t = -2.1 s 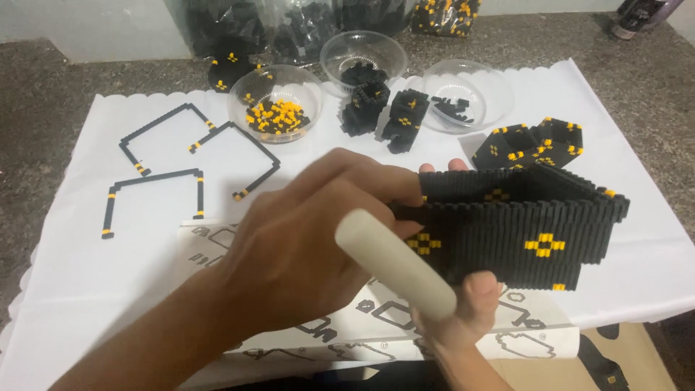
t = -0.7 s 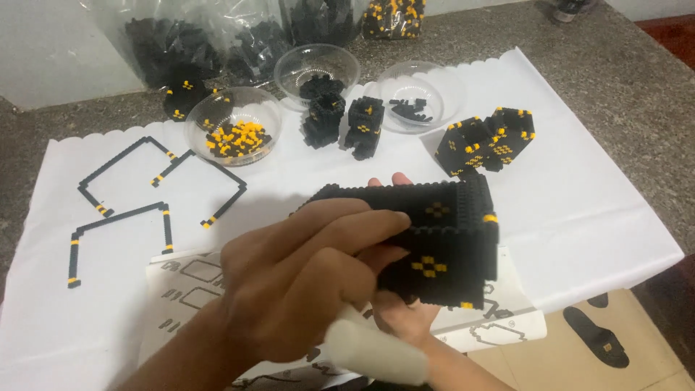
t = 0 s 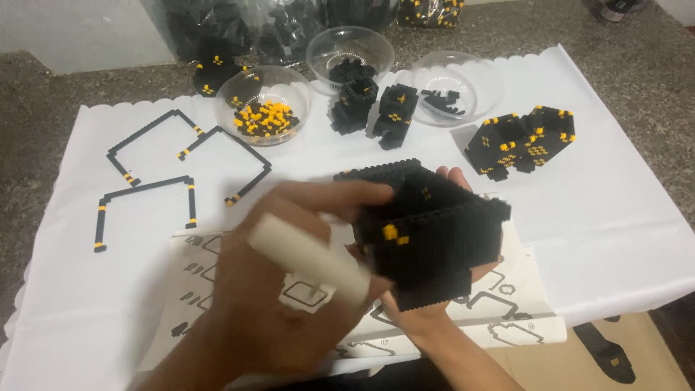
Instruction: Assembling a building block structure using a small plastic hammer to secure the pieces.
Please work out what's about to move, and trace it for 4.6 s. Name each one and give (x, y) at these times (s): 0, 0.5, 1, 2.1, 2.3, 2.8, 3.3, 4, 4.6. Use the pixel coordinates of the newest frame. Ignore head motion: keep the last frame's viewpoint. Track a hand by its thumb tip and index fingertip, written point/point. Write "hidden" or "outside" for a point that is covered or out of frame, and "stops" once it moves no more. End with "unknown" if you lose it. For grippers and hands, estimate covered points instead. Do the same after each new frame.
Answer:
small white plastic hammer: (309, 261) (419, 150) (464, 102) (455, 185) (458, 188) (464, 172) (475, 139) (479, 146) (379, 148)
black and yellow box-shaped block structure: (429, 230) hidden hidden hidden hidden hidden hidden hidden (384, 202)
left hand: (374, 262)/(337, 242) (372, 215)/(398, 206) (350, 235)/(412, 202) (330, 249)/(441, 189) (338, 252)/(431, 190) (366, 233)/(456, 169) (365, 231)/(425, 206) (370, 234)/(432, 213) (368, 214)/(369, 171)

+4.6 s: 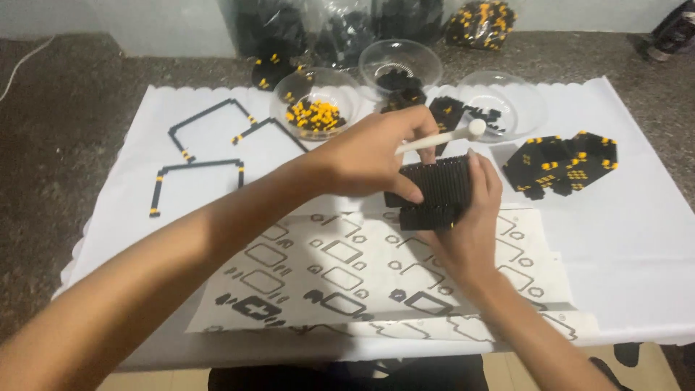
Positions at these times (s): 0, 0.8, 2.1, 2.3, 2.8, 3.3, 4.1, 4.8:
small white plastic hammer: (440, 138) (381, 216) (420, 250) (418, 251) (176, 233) (165, 267) stops
black and yellow box-shaped block structure: (432, 192) (418, 197) (427, 202) (427, 202) (419, 191) (394, 164) (374, 170) (374, 170)
printed paper instruction sheet: (380, 272) (380, 272) (380, 272) (380, 272) (380, 272) (380, 272) (390, 270) (421, 308)
left hand: (418, 200)/(426, 159) (371, 236)/(391, 237) (391, 272)/(405, 247) (387, 274)/(405, 247) (174, 246)/(176, 228) (247, 306)/(234, 250) (241, 320)/(271, 290) (203, 322)/(193, 318)
right hand: (412, 215)/(477, 160) (410, 239)/(425, 217) (423, 259)/(424, 233) (425, 259)/(424, 234) (416, 252)/(416, 217) (345, 208)/(368, 183) (555, 260)/(576, 253) (606, 296)/(592, 314)

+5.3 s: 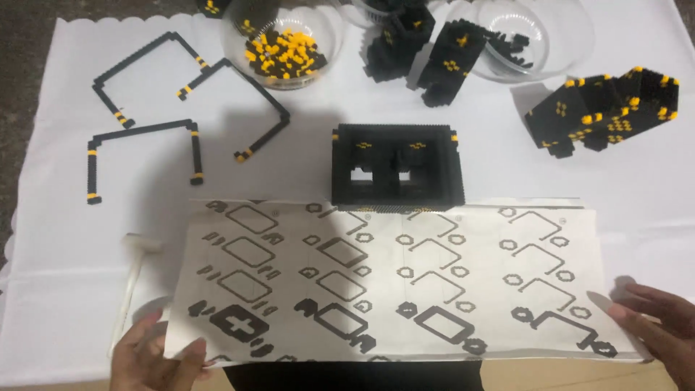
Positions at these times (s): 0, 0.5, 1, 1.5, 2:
black and yellow box-shaped block structure: (396, 166) (396, 166) (396, 166) (396, 166) (398, 147)
printed paper instruction sheet: (396, 282) (402, 287) (399, 283) (408, 299) (408, 299)
left hand: (201, 348)/(159, 317) (198, 326)/(158, 306) (192, 335)/(141, 310) (329, 292)/(284, 176) (367, 213)/(346, 109)
right hand: (615, 313)/(622, 287) (607, 289)/(618, 266) (596, 276)/(621, 254) (486, 302)/(487, 245) (441, 316)/(459, 253)

